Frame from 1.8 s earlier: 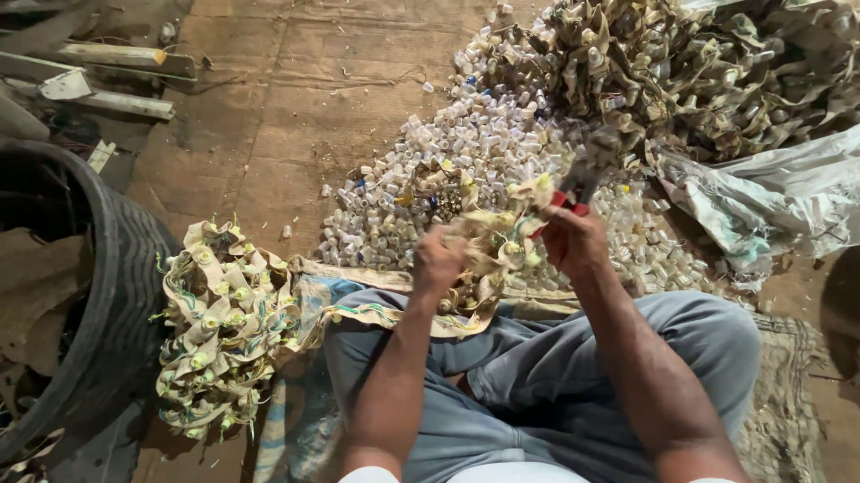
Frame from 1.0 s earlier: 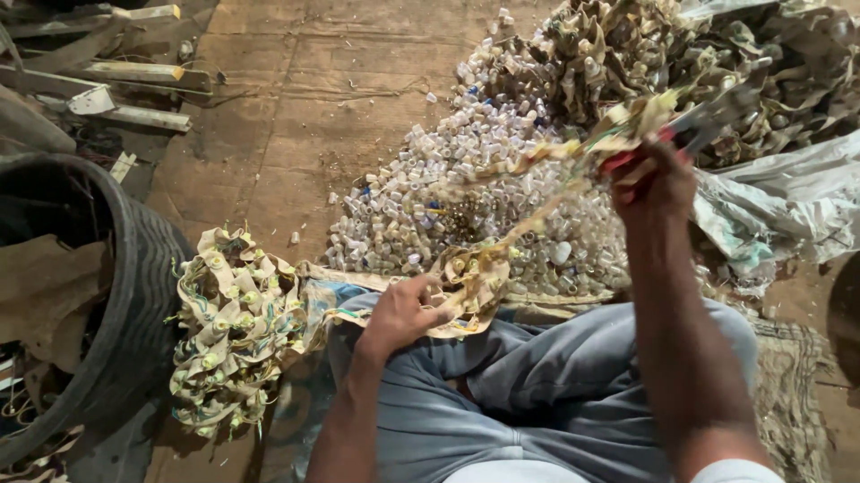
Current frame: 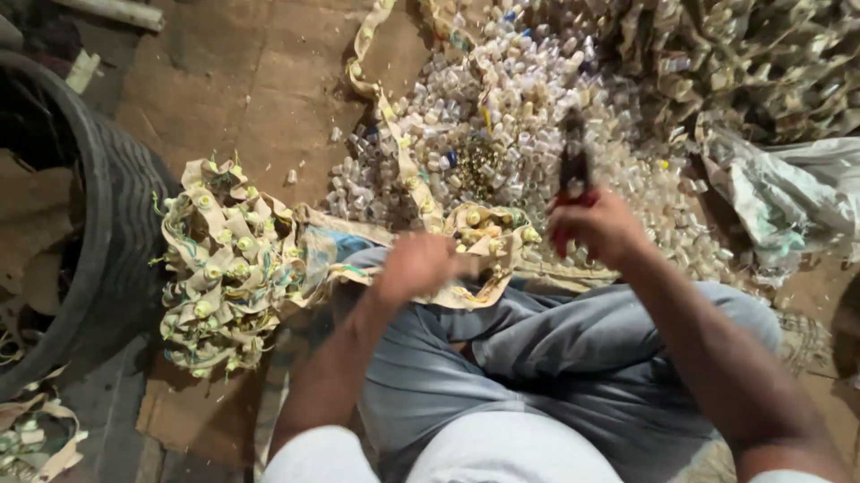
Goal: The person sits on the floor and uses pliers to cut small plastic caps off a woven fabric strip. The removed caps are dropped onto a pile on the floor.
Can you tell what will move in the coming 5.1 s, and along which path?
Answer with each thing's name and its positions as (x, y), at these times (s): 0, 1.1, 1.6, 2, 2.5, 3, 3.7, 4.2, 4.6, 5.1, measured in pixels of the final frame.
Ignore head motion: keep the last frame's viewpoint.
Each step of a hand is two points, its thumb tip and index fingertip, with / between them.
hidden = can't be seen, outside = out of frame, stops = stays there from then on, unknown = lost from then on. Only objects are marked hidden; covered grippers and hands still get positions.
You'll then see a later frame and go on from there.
red-handled pliers: (574, 181) (574, 155) (539, 219) (552, 217) (565, 199) (523, 225) (549, 189) (539, 192) (527, 235) (500, 229)
woven fabric strip with plastic caps: (427, 208) (469, 164) (441, 196) (457, 186) (468, 164) (472, 155) (493, 157) (483, 158) (473, 153) (468, 159)
left hand: (464, 260)/(442, 257) (407, 245)/(419, 245) (353, 405)/(329, 385) (448, 240)/(422, 241) (453, 210)/(473, 202) (471, 207)/(479, 203) (496, 219)/(501, 219) (483, 204)/(489, 210) (460, 189)/(474, 192) (448, 190)/(460, 197)
right hand: (554, 216)/(555, 188) (556, 177)/(557, 173) (534, 227)/(529, 218) (549, 233)/(550, 231) (557, 238)/(550, 218) (539, 247)/(525, 230) (551, 201)/(546, 210) (531, 227)/(533, 194) (530, 263)/(530, 248) (516, 260)/(513, 249)

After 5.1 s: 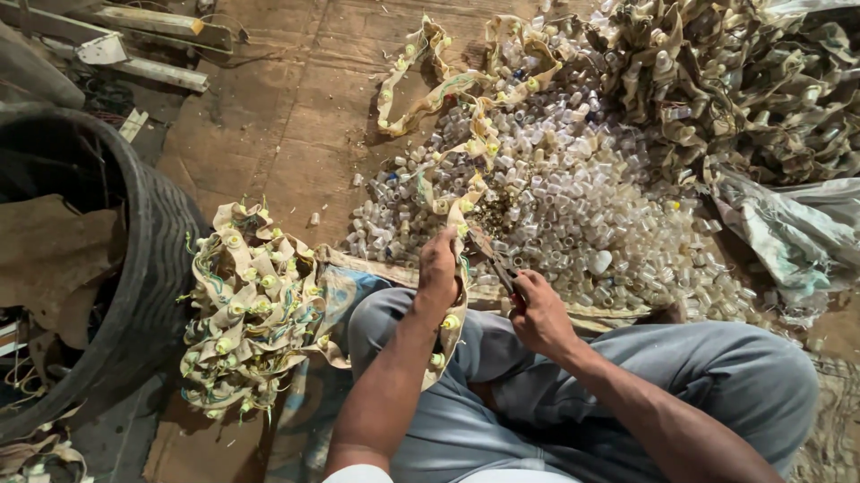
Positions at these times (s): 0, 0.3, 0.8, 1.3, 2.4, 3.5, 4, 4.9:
red-handled pliers: (500, 268) (500, 267) (503, 268) (496, 265) (551, 224) (550, 246) (555, 233) (514, 272)
woven fabric strip with plastic caps: (468, 199) (466, 197) (467, 196) (465, 193) (499, 206) (473, 201) (468, 195) (452, 193)
left hand: (448, 229)/(461, 236) (457, 229)/(468, 235) (459, 236)/(471, 231) (453, 227)/(465, 236) (501, 245)/(495, 258) (482, 232)/(471, 222) (477, 229)/(466, 219) (472, 227)/(460, 207)
right hand: (516, 299)/(513, 289) (519, 302)/(515, 291) (525, 301)/(517, 282) (503, 292)/(508, 290) (526, 249)/(536, 229) (541, 252)/(543, 249) (560, 244)/(557, 238) (522, 307)/(514, 293)

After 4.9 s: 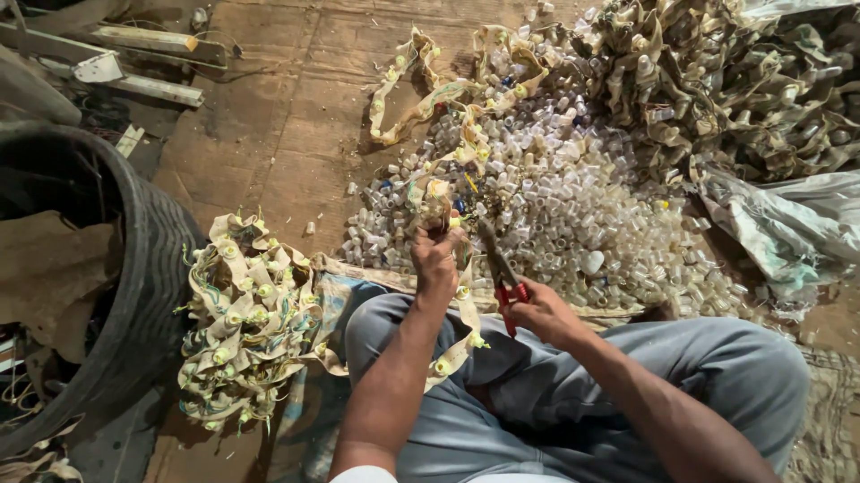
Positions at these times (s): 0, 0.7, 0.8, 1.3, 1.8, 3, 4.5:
red-handled pliers: (501, 275) (500, 272) (501, 271) (495, 275) (503, 281) (523, 289) (518, 263)
woven fabric strip with plastic caps: (438, 199) (451, 198) (454, 199) (453, 198) (423, 195) (492, 232) (476, 224)
left hand: (459, 231)/(446, 212) (464, 231)/(453, 220) (467, 232)/(457, 221) (452, 225)/(443, 213) (413, 220)/(410, 208) (486, 239)/(500, 251) (476, 231)/(476, 223)
right hand: (510, 309)/(503, 296) (510, 306)/(504, 299) (512, 307)/(505, 298) (491, 293)/(499, 307) (500, 311)/(511, 315) (516, 248)/(511, 239) (526, 287)/(534, 283)

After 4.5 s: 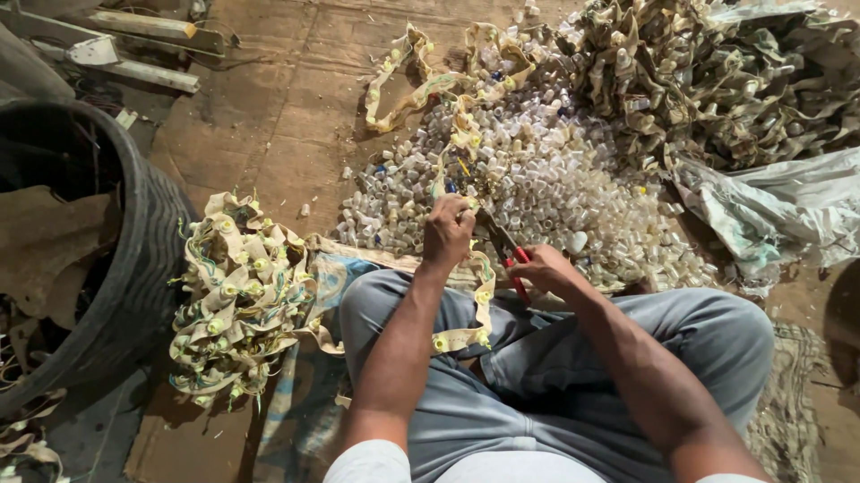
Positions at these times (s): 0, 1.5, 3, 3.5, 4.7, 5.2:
red-handled pliers: (504, 248) (503, 240) (520, 234) (515, 269) (507, 249) (503, 226)
woven fabric strip with plastic caps: (466, 205) (459, 199) (461, 200) (479, 216) (449, 197) (440, 192)
left hand: (466, 211)/(467, 205) (462, 205)/(462, 202) (442, 194)/(447, 192) (457, 211)/(466, 210) (473, 211)/(472, 207) (458, 203)/(457, 200)
right hand: (511, 270)/(518, 269) (522, 273)/(509, 263) (519, 259)/(515, 254) (500, 229)/(503, 219) (518, 262)/(535, 235) (509, 252)/(507, 258)

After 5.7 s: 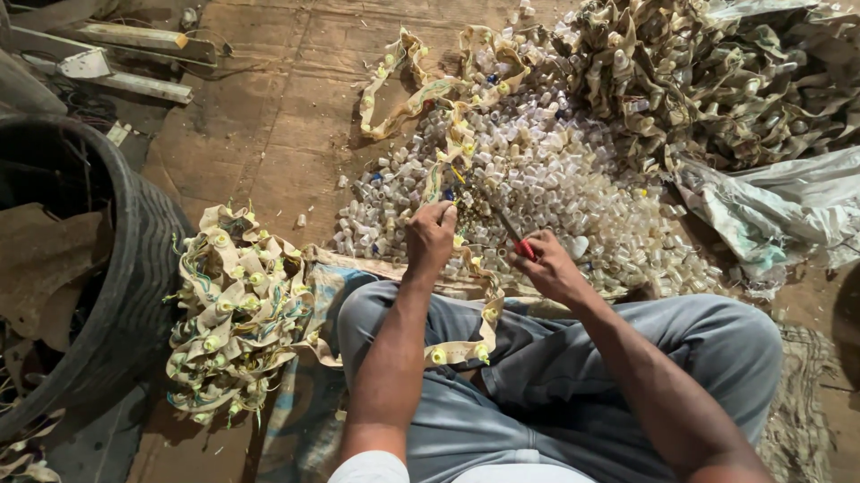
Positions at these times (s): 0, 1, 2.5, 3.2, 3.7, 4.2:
red-handled pliers: (513, 233) (488, 238) (519, 245) (513, 263) (516, 257) (513, 247)
woven fabric strip with plastic caps: (437, 199) (436, 198) (466, 210) (483, 213) (460, 218) (449, 209)
left hand: (451, 208)/(448, 202) (454, 212)/(454, 210) (443, 211)/(441, 207) (493, 255)/(504, 234) (490, 242)/(489, 233) (469, 226)/(469, 224)
right hand: (510, 259)/(518, 261) (498, 272)/(504, 271) (523, 240)/(531, 234) (504, 260)/(508, 258) (505, 237)/(504, 226) (523, 266)/(540, 256)

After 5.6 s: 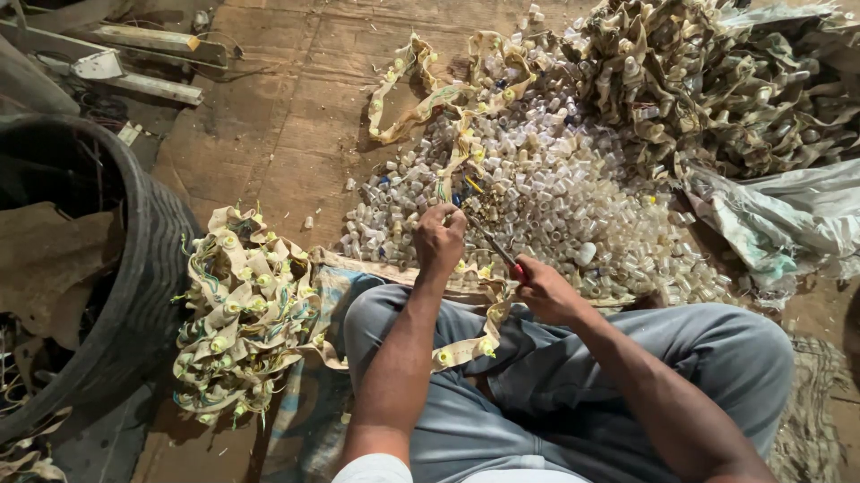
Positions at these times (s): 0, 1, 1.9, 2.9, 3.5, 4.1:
red-handled pliers: (497, 250) (496, 246) (529, 238) (528, 286) stops
woven fabric strip with plastic caps: (446, 200) (448, 201) (440, 202) (468, 210) (494, 218) (467, 213)
left hand: (457, 214)/(456, 213) (460, 219)/(462, 218) (435, 207)/(435, 205) (440, 213)/(448, 207) (492, 236)/(484, 221) (482, 234)/(477, 218)
right hand: (521, 287)/(522, 280) (498, 274)/(505, 280) (529, 262)/(526, 264) (523, 263)/(524, 252) (518, 224)/(506, 223) (525, 243)/(528, 234)

